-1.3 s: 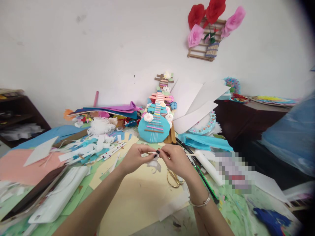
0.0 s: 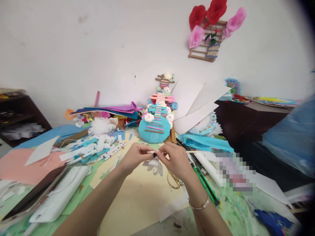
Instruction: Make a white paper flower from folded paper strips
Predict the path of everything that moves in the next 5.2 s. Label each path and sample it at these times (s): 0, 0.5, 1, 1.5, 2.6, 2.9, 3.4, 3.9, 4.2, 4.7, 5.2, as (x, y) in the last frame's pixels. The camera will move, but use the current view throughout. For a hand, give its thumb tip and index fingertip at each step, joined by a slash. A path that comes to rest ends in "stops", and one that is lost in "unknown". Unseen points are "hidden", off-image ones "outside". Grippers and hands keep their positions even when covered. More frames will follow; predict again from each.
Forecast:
thin wooden stick: (170, 152) (171, 151) (171, 151) (171, 153) (174, 149) (176, 149) (174, 152) stops
right hand: (157, 152)/(161, 155) (157, 153)/(160, 155) (161, 153)/(157, 155) (159, 154)/(162, 161) (167, 149)/(164, 153) (164, 150)/(157, 147) (167, 154)/(155, 145) (163, 153)/(151, 149) (164, 153)/(152, 149) (162, 153)/(157, 154) (161, 153)/(159, 155)

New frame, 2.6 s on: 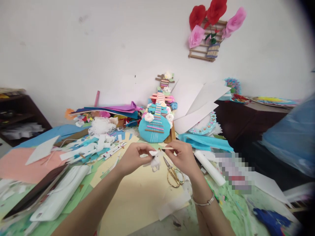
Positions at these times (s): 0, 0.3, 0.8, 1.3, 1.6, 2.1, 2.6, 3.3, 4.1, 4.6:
white paper flower: (155, 160) (152, 160) (151, 161) (151, 165) (151, 165) (152, 165) (153, 166) (155, 166) (155, 164) (154, 163)
right hand: (166, 148)/(164, 153) (164, 150)/(156, 147) (167, 153)/(155, 145) (163, 153)/(151, 149) (163, 152)/(151, 148) (161, 152)/(156, 153) (160, 153)/(159, 155) stops

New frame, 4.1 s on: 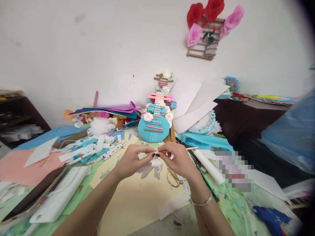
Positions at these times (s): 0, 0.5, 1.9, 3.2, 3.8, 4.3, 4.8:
left hand: (154, 154)/(159, 153) (153, 154)/(158, 153) (151, 154)/(150, 153) (153, 151)/(154, 153) (152, 154)/(153, 156) stops
right hand: (159, 153)/(158, 154) (160, 154)/(158, 155) (158, 154)/(151, 153) (158, 153)/(154, 153) stops

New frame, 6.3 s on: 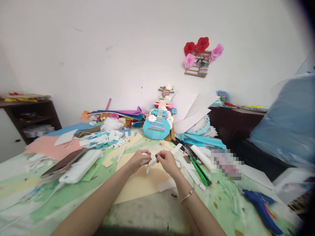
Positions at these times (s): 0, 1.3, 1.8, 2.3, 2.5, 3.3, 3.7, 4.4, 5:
white paper flower: (152, 161) (150, 169) (152, 169) (152, 169) (152, 167) (152, 168) (151, 167) stops
left hand: (154, 156)/(152, 155) (152, 165)/(151, 162) (152, 163)/(155, 163) (152, 164)/(154, 164) (152, 165)/(155, 161) (153, 165)/(154, 165) (153, 164)/(153, 164) stops
right hand: (157, 155)/(155, 158) (157, 162)/(154, 164) (157, 163)/(155, 166) (158, 162)/(155, 165) (157, 163)/(155, 165) (156, 163)/(155, 164) (156, 163)/(154, 165) (156, 162)/(151, 164) (155, 162)/(153, 167)

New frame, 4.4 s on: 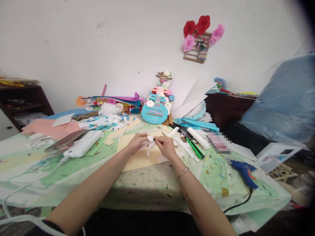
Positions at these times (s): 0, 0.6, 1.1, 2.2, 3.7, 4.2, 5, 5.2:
white paper flower: (150, 142) (150, 142) (151, 142) (148, 139) (152, 145) (152, 146) (153, 148) (152, 150)
thin wooden stick: (163, 134) (163, 134) (163, 135) (161, 138) (159, 137) (159, 137) (160, 139) (160, 140)
left hand: (152, 140)/(151, 140) (152, 140)/(151, 140) (153, 140)/(153, 140) (153, 141)/(152, 137) (155, 143)/(153, 144) (152, 146)/(154, 140) (156, 147)/(155, 143) (156, 148)/(155, 145)
right hand: (155, 140)/(151, 142) (155, 139)/(153, 145) (157, 139)/(152, 139) (158, 138)/(160, 141) (157, 140)/(159, 137) (157, 140)/(160, 137) (156, 140)/(158, 140) (156, 141)/(157, 142)

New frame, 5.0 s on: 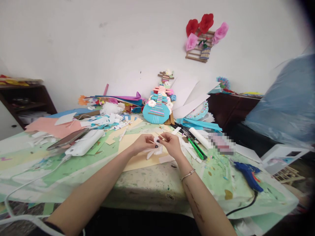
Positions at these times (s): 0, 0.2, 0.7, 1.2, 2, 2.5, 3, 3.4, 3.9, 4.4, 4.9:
left hand: (158, 146)/(156, 143) (158, 147)/(157, 145) (156, 144)/(154, 143) (155, 145)/(154, 144) (156, 143)/(157, 140) stops
right hand: (158, 140)/(160, 140) (157, 141)/(159, 141) (158, 141)/(159, 141) (160, 140)/(155, 137) (161, 141)/(153, 138) (160, 141)/(153, 139) (159, 141)/(155, 135) (160, 142)/(159, 137) (159, 141)/(157, 143) stops

